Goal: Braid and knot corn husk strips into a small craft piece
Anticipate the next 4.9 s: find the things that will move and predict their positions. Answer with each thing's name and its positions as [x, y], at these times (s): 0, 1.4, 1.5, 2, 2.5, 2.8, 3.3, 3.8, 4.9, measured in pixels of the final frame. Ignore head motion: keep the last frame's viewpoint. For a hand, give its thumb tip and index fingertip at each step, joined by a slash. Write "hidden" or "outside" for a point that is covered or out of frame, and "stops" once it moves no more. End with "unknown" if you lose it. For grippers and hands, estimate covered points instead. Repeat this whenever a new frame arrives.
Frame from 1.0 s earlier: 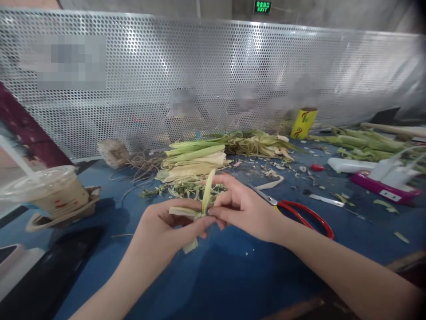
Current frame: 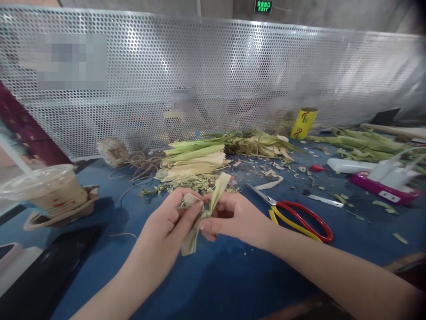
knotted corn husk craft piece: [206, 213] [209, 197] [209, 200] [206, 216] [208, 219] [198, 211] [201, 210] [205, 203] [216, 209]
left hand: [205, 202]/[206, 202] [211, 219]/[204, 198] [211, 218]/[200, 195] [218, 219]/[217, 223] [220, 219]/[218, 224] [212, 215]/[205, 211] [208, 211]/[206, 215] unknown
right hand: [198, 230]/[196, 216] [216, 190]/[208, 189] [215, 191]/[210, 194] [209, 210]/[211, 211] [215, 198]/[227, 204] [209, 227]/[217, 219] [219, 221]/[234, 232] [208, 221]/[202, 197] [212, 205]/[215, 209]

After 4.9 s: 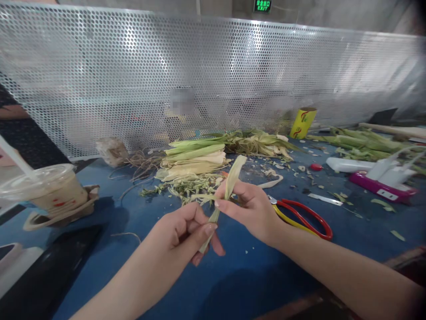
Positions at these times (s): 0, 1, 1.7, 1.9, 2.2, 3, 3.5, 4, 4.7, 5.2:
knotted corn husk craft piece: [218, 208] [210, 200] [210, 209] [208, 211] [204, 218] [184, 210] [190, 214] stops
left hand: [218, 222]/[209, 242] [200, 201]/[196, 219] [212, 212]/[198, 199] [212, 212]/[192, 181] [211, 216]/[191, 177] [186, 213]/[174, 185] [201, 210]/[180, 182] [201, 212]/[182, 183] [199, 212]/[178, 185] [198, 214]/[178, 187]
right hand: [214, 203]/[217, 207] [210, 202]/[215, 218] [210, 210]/[211, 206] [211, 209]/[213, 209] [214, 212]/[215, 208] [293, 157]/[249, 170] [299, 162]/[235, 156] [322, 171]/[261, 178] unknown

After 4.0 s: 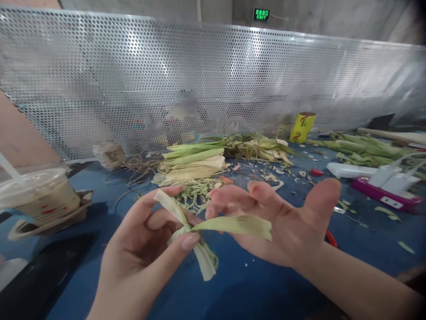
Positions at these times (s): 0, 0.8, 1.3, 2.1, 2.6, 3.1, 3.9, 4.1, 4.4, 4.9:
knotted corn husk craft piece: [188, 230] [185, 229] [186, 230] [208, 211] [210, 211] [206, 216] [200, 217] [202, 225] [205, 222] [199, 213]
left hand: [197, 226]/[178, 193] [195, 226]/[173, 195] [193, 228]/[173, 197] [203, 221]/[193, 197] [204, 222]/[191, 197] [213, 230]/[205, 220] [208, 222]/[207, 244] [213, 230]/[210, 249] [216, 230]/[215, 239] [201, 208]/[212, 221]

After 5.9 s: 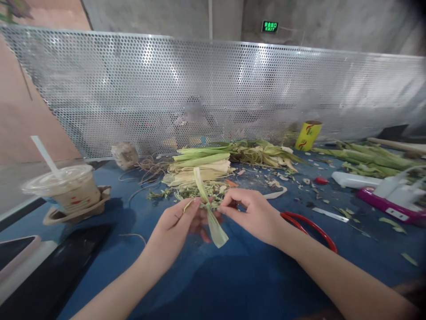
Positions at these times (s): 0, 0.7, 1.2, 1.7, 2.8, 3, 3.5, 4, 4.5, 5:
knotted corn husk craft piece: [209, 205] [201, 205] [204, 207] [211, 209] [209, 213] stops
left hand: [209, 202]/[215, 205] [210, 207]/[203, 205] [210, 212]/[208, 207] [216, 215]/[208, 202] [218, 221]/[217, 229] [217, 220]/[217, 221] [216, 218]/[212, 217] [217, 219]/[215, 220] [212, 217]/[209, 217] [213, 215]/[215, 224]
right hand: [223, 209]/[227, 219] [213, 235]/[207, 238] [218, 217]/[209, 217] [215, 208]/[216, 209] [220, 220]/[217, 224] [217, 221]/[217, 223] [219, 216]/[220, 215] [217, 222]/[215, 208] [218, 230]/[213, 221] [225, 209]/[229, 200]

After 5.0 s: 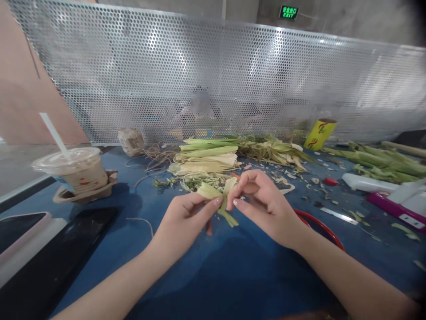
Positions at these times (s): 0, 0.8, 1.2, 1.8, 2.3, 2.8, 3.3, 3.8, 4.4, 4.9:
left hand: [223, 205]/[225, 214] [223, 207]/[221, 225] [222, 202]/[222, 218] [220, 204]/[219, 226] [226, 222]/[228, 222] [223, 221]/[226, 222] [221, 221]/[227, 224] [223, 217]/[229, 221] [223, 212]/[226, 202] [226, 217]/[227, 211]
right hand: [236, 200]/[242, 190] [235, 205]/[221, 203] [238, 208]/[225, 209] [238, 208]/[229, 213] [235, 223]/[240, 230] [236, 216]/[232, 225] [233, 216]/[228, 205] [234, 215]/[229, 199] [236, 195]/[235, 204] [236, 196]/[240, 206]

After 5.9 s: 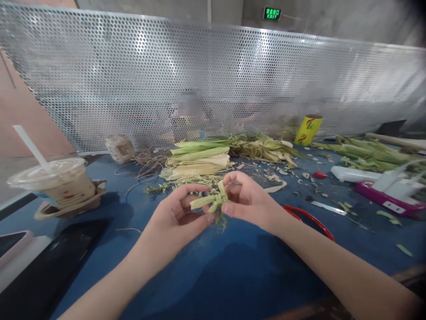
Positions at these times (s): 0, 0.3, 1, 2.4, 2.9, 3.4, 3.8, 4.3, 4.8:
knotted corn husk craft piece: [218, 199] [219, 201] [212, 213] [222, 195] [224, 198] [221, 206] [222, 213] [220, 224] [209, 207]
left hand: [217, 216]/[209, 193] [217, 219]/[213, 195] [216, 218]/[215, 221] [211, 208]/[199, 184] [217, 215]/[190, 167] [222, 216]/[214, 194] [222, 221]/[220, 213] [225, 226]/[219, 235] [210, 208]/[208, 208]
right hand: [222, 203]/[224, 192] [217, 217]/[214, 190] [228, 223]/[212, 187] [219, 203]/[224, 202] [219, 203]/[231, 209] [223, 193]/[218, 198] [216, 211]/[208, 206] [221, 206]/[215, 209] [216, 216]/[214, 189]

